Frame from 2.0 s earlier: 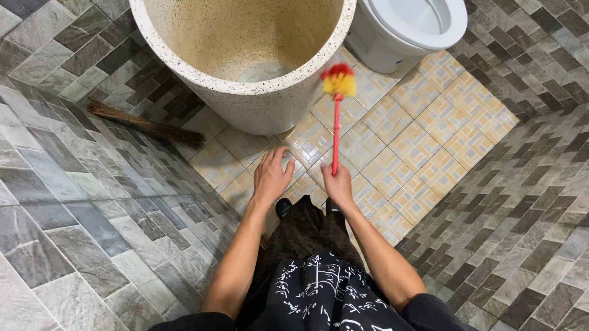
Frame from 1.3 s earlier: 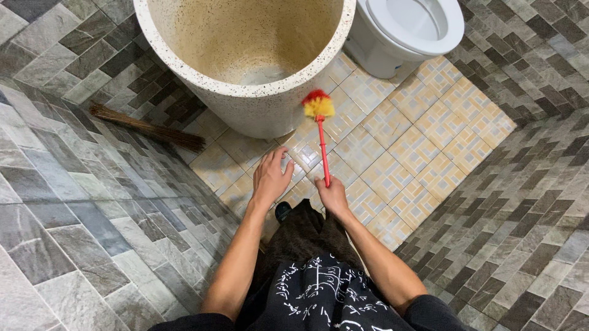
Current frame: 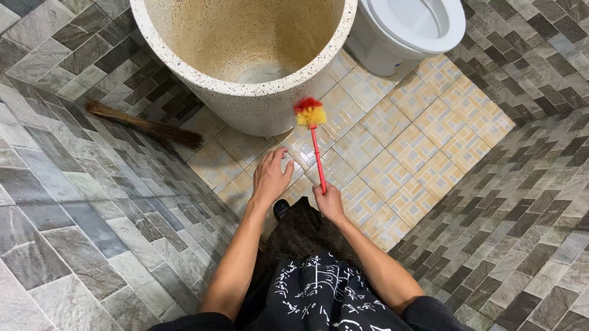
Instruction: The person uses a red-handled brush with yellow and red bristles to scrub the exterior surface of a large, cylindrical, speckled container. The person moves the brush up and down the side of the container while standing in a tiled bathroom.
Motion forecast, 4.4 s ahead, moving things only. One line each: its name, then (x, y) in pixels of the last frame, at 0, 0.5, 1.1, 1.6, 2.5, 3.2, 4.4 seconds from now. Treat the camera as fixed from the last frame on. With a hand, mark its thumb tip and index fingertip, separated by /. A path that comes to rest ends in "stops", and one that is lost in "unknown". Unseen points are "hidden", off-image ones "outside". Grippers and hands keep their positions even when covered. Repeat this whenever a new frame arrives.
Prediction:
red-handled brush with yellow and red bristles: (315, 141) (348, 103) (333, 126) (316, 138) (325, 107) (321, 122) (312, 138)
right hand: (316, 184)/(320, 192) (330, 155)/(334, 166) (327, 169)/(331, 182) (321, 174)/(325, 188) (321, 154)/(326, 167) (320, 163)/(325, 176) (316, 176)/(321, 188)

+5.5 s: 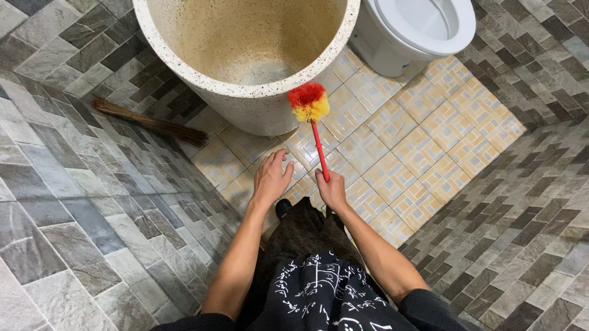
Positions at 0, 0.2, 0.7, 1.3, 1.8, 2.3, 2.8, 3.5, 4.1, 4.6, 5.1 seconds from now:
red-handled brush with yellow and red bristles: (316, 132) (312, 137) (317, 137) (318, 139) (324, 116) (316, 142) (315, 138) (319, 129) (325, 133) (327, 137) (350, 103)
right hand: (317, 171)/(323, 183) (316, 174)/(321, 184) (321, 175)/(325, 184) (323, 178)/(328, 189) (319, 156)/(325, 170) (323, 180)/(327, 189) (317, 174)/(321, 185) (316, 169)/(321, 182) (321, 173)/(325, 186) (318, 175)/(319, 189) (330, 148)/(330, 163)

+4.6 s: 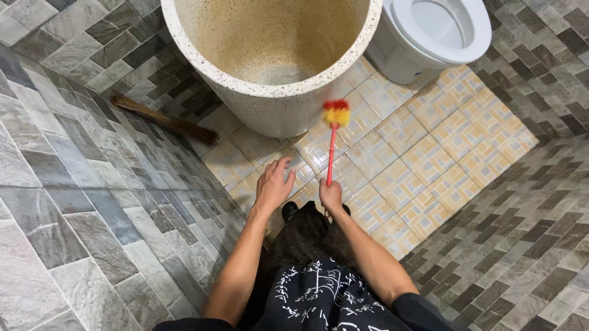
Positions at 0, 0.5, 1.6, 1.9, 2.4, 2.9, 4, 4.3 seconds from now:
red-handled brush with yellow and red bristles: (333, 140) (357, 107) (320, 151) (325, 149) (360, 115) (318, 149) (356, 111) (350, 117)
right hand: (323, 178)/(322, 192) (336, 151)/(335, 165) (325, 188)/(328, 199) (326, 186)/(329, 198) (344, 146)/(345, 157) (315, 187)/(320, 200) (342, 147)/(343, 161) (337, 160)/(339, 173)

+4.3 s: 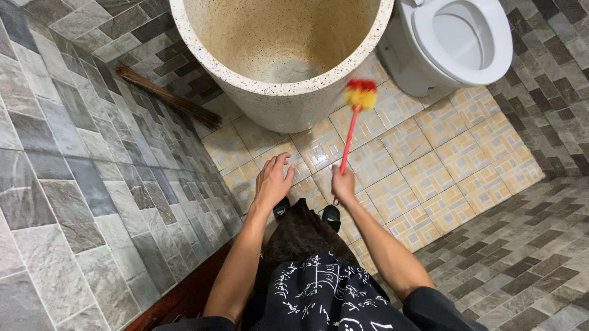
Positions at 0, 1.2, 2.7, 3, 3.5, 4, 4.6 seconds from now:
red-handled brush with yellow and red bristles: (352, 124) (339, 134) (312, 115) (287, 107) (325, 130) (292, 125) (303, 125)
left hand: (293, 166)/(288, 155) (302, 165)/(295, 155) (307, 169)/(299, 158) (292, 166)/(284, 156) (290, 156)/(283, 145) (280, 156)/(275, 144) (281, 153)/(275, 143)
right hand: (334, 165)/(335, 179) (342, 174)/(346, 187) (342, 145)/(350, 161) (321, 138)/(331, 154) (349, 158)/(355, 172) (320, 154)/(327, 168) (330, 153)/(337, 165)

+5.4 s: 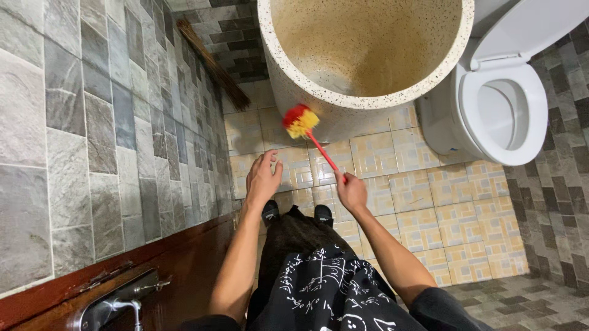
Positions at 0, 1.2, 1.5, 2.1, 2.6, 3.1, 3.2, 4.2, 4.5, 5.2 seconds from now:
red-handled brush with yellow and red bristles: (314, 141) (304, 133) (324, 147) (317, 147) (317, 137) (330, 152) (332, 153) (320, 143) (310, 137) (313, 135)
right hand: (336, 171)/(342, 184) (329, 167)/(337, 179) (345, 176)/(351, 190) (339, 174)/(345, 186) (337, 167)/(340, 179) (346, 180)/(346, 191) (347, 180)/(348, 192) (337, 171)/(339, 184) (330, 167)/(333, 179) (331, 165)/(332, 178)

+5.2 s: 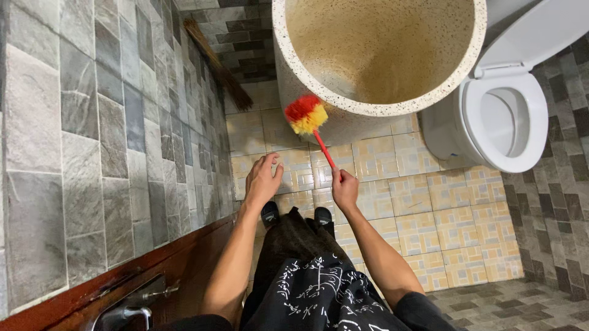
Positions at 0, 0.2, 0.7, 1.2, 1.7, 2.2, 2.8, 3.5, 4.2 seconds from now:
red-handled brush with yellow and red bristles: (318, 137) (318, 143) (320, 143) (313, 138) (296, 107) (306, 131) (297, 100) (294, 108) (297, 118)
left hand: (281, 165)/(276, 154) (281, 165)/(278, 155) (277, 163)/(273, 154) (274, 162)/(271, 152) (271, 161)/(268, 150) (270, 162)/(267, 152) stops
right hand: (335, 167)/(336, 180) (336, 173)/(336, 183) (334, 173)/(336, 187) (329, 172)/(332, 183) (315, 150)/(320, 164) (324, 170)/(328, 181) (314, 148)/(316, 164) (313, 152)/(318, 165) (316, 157)/(321, 170)

